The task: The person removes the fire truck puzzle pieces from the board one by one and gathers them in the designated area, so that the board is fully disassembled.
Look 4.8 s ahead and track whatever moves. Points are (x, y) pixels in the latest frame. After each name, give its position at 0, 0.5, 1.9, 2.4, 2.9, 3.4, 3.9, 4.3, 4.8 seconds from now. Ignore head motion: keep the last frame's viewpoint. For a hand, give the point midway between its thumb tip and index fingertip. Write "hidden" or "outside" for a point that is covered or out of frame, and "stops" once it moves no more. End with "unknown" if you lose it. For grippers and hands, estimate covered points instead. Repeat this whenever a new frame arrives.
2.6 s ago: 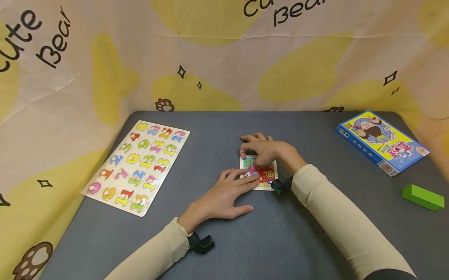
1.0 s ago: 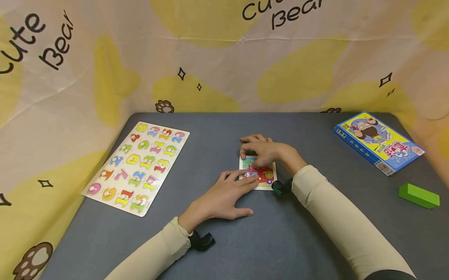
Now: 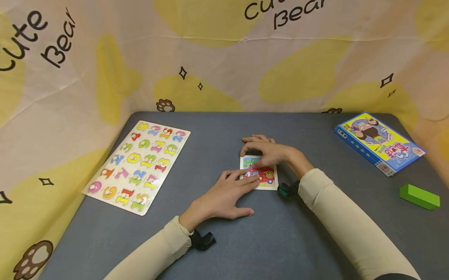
green and blue corner puzzle piece: (249, 162) (249, 162) (248, 161) (259, 141) (261, 132) (253, 127) stops
right hand: (246, 162) (247, 161) (244, 161) (258, 141) (260, 131) (253, 126) (251, 124) (257, 130) (258, 159)

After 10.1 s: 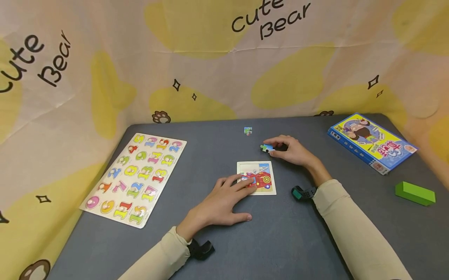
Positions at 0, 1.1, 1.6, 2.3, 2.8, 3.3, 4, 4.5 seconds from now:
blue and green edge puzzle piece with tabs: (267, 148) (267, 135) (268, 134) (268, 133) (268, 133) (266, 131) stops
right hand: (265, 148) (265, 135) (265, 134) (265, 132) (268, 132) (267, 131) stops

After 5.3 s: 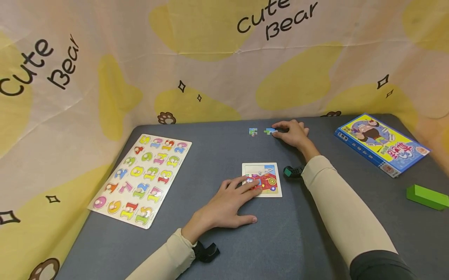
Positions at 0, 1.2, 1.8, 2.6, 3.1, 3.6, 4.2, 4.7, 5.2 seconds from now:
blue corner puzzle piece with ladder: (270, 169) (270, 169) (271, 171) (272, 171) (272, 171) (270, 169) (272, 170) (274, 165) (284, 155)
right hand: (271, 130) (265, 165) (266, 175) (267, 176) (266, 177) (266, 170) (266, 171) (270, 166) (280, 155)

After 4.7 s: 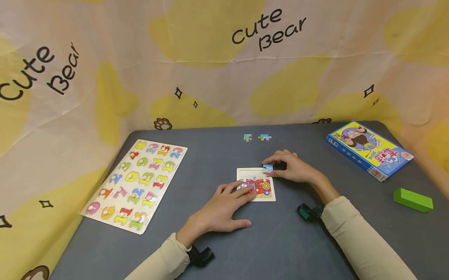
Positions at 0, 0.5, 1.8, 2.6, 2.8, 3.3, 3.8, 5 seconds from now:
blue corner puzzle piece with ladder: (267, 169) (277, 159) (287, 143) (285, 138) (283, 138) stops
right hand: (263, 170) (273, 159) (285, 142) (283, 137) (282, 136) (281, 138) (280, 137) (282, 141)

